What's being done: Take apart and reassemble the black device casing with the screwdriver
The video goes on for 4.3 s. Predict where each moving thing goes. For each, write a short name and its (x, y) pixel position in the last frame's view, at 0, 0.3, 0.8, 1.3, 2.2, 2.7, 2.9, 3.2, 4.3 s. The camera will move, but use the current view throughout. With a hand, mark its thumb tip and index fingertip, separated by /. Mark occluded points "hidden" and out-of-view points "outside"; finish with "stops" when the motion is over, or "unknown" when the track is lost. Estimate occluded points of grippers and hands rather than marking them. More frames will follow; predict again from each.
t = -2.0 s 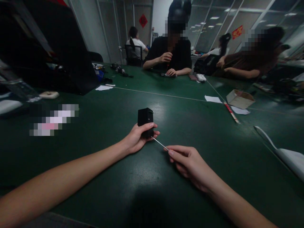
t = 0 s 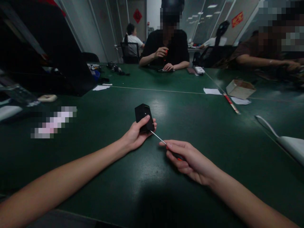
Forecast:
black device casing with green circuit board: (143, 117) (143, 117) (142, 118) (142, 120) (145, 123) (147, 126) (148, 127) (150, 130) (163, 149)
flat black cover plate: (148, 118) (149, 118) (148, 118) (147, 120) (150, 123) (153, 125) (154, 127) (158, 128) (163, 143)
orange and black screwdriver: (169, 147) (166, 145) (163, 144) (173, 144) (172, 139) (175, 137) (174, 137) (174, 134) (176, 141)
left hand: (151, 117)/(152, 119) (149, 116)/(152, 118) (146, 114)/(152, 117) (144, 115)/(151, 120) (147, 119)/(156, 120) (150, 120)/(158, 121) (151, 121)/(158, 121) (149, 116)/(163, 123) (155, 144)/(163, 134)
right hand: (165, 143)/(157, 145) (166, 149)/(158, 140) (162, 145)/(155, 144) (173, 148)/(167, 141) (170, 142)/(166, 136) (173, 141)/(168, 135) (173, 140)/(167, 134) (172, 139)/(167, 131) (177, 143)/(166, 138)

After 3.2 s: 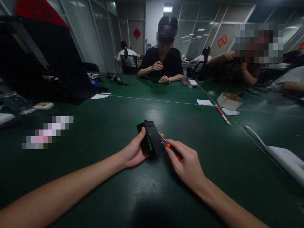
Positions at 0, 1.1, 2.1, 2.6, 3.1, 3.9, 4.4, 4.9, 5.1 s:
black device casing with green circuit board: (147, 140) (159, 160) (158, 152) (174, 152) (183, 151) (173, 144) (173, 144) (177, 148) (176, 149)
flat black cover plate: (154, 138) (159, 154) (154, 127) (147, 122) (155, 134) (163, 138) (164, 146) (177, 147) (176, 147)
orange and black screwdriver: (169, 146) (171, 152) (165, 140) stops
left hand: (146, 126)/(159, 133) (151, 155)/(159, 144) (145, 129)/(150, 128) (143, 125)/(152, 126) (153, 141)/(161, 139) (162, 153)/(166, 142) (167, 158)/(168, 138) (165, 161)/(172, 143) (164, 160)/(171, 142)
right hand: (168, 149)/(163, 141) (172, 154)/(162, 148) (163, 167)/(165, 145) (180, 137)/(175, 132) (182, 138)/(172, 135) (175, 143)/(179, 127) (172, 147)/(179, 129) (179, 139)/(178, 132) (178, 140)/(177, 132)

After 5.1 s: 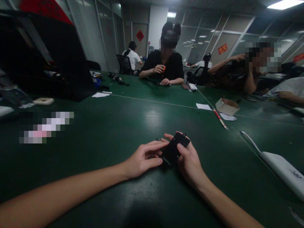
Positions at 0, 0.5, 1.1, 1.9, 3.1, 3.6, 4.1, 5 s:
black device casing with green circuit board: (175, 149) (163, 152) (161, 155) (155, 151) (154, 149) (153, 144) (150, 133) (150, 133)
flat black cover plate: (175, 148) (163, 155) (160, 158) (157, 148) (154, 147) (153, 142) (149, 132) (154, 134)
orange and black screwdriver: (159, 140) (159, 140) (159, 140) (159, 140) (159, 140) (159, 140) (180, 150) (175, 158)
left hand: (164, 160)/(171, 143) (162, 150)/(164, 137) (162, 148)/(166, 142) (148, 131)/(156, 130) (163, 160)/(164, 147) (161, 145)/(162, 143) (159, 145)/(154, 131) (158, 145)/(153, 131)
right hand: (178, 141)/(177, 134) (170, 145)/(170, 139) (168, 148)/(168, 143) (159, 155)/(158, 157) (151, 166)/(151, 155) (152, 161)/(149, 157) (180, 154)/(180, 158) (174, 158)/(172, 161)

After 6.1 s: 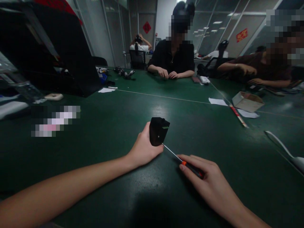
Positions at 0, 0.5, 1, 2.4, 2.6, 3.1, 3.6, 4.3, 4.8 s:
orange and black screwdriver: (184, 163) (184, 162) (180, 157) (185, 161) (185, 163) (184, 163) (184, 163) (184, 166) (185, 166)
left hand: (163, 145)/(161, 127) (163, 144)/(160, 125) (163, 144)/(160, 125) (169, 139)/(167, 130) (169, 140)/(167, 130) (169, 139)/(166, 126) stops
right hand: (181, 163)/(174, 157) (181, 160)/(173, 158) (188, 167)/(176, 155) (184, 163)/(175, 153) (185, 164)/(176, 155) (182, 163)/(175, 157) stops

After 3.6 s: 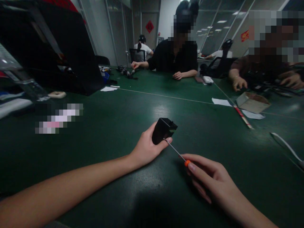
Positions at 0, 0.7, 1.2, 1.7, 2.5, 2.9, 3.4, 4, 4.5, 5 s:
orange and black screwdriver: (188, 163) (188, 167) (188, 167) (189, 168) (190, 167) (190, 167) (189, 168) (187, 142) (185, 140) (176, 154)
left hand: (171, 139)/(169, 126) (172, 140)/(168, 125) (172, 140)/(168, 124) (173, 142)/(168, 123) (173, 143)/(168, 122) (173, 143)/(168, 122) (173, 143)/(169, 122) (170, 141)/(165, 124) (166, 142)/(161, 120) (167, 145)/(163, 122)
right hand: (185, 161)/(176, 156) (185, 164)/(176, 159) (186, 163)/(176, 159) (187, 164)/(176, 160) (184, 167)/(178, 160) (185, 164)/(179, 163) (184, 167)/(180, 165) (170, 142)/(170, 142) (166, 139)/(166, 140) (170, 145)/(166, 142)

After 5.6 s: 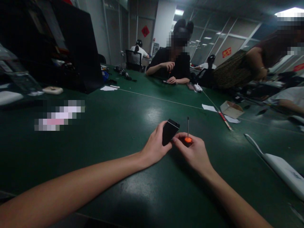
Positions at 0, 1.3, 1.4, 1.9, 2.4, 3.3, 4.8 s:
black device casing with green circuit board: (170, 131) (171, 133) (171, 133) (170, 132) (171, 132) (158, 128) (160, 137)
flat black cover plate: hidden hidden hidden hidden hidden (162, 126) (160, 133)
orange and black screwdriver: (188, 139) (184, 145) (184, 146) (179, 150) (187, 141) (181, 136) (179, 140)
left hand: (172, 141)/(169, 122) (172, 142)/(170, 124) (172, 142)/(170, 123) (171, 141)/(170, 124) (173, 143)/(170, 123) (166, 131)/(165, 126) (165, 138)/(164, 131)
right hand: (174, 138)/(173, 140) (177, 142)/(173, 145) (177, 143)/(173, 144) (178, 143)/(174, 141) (173, 139)/(172, 144) (180, 139)/(178, 139) (181, 144)/(176, 139)

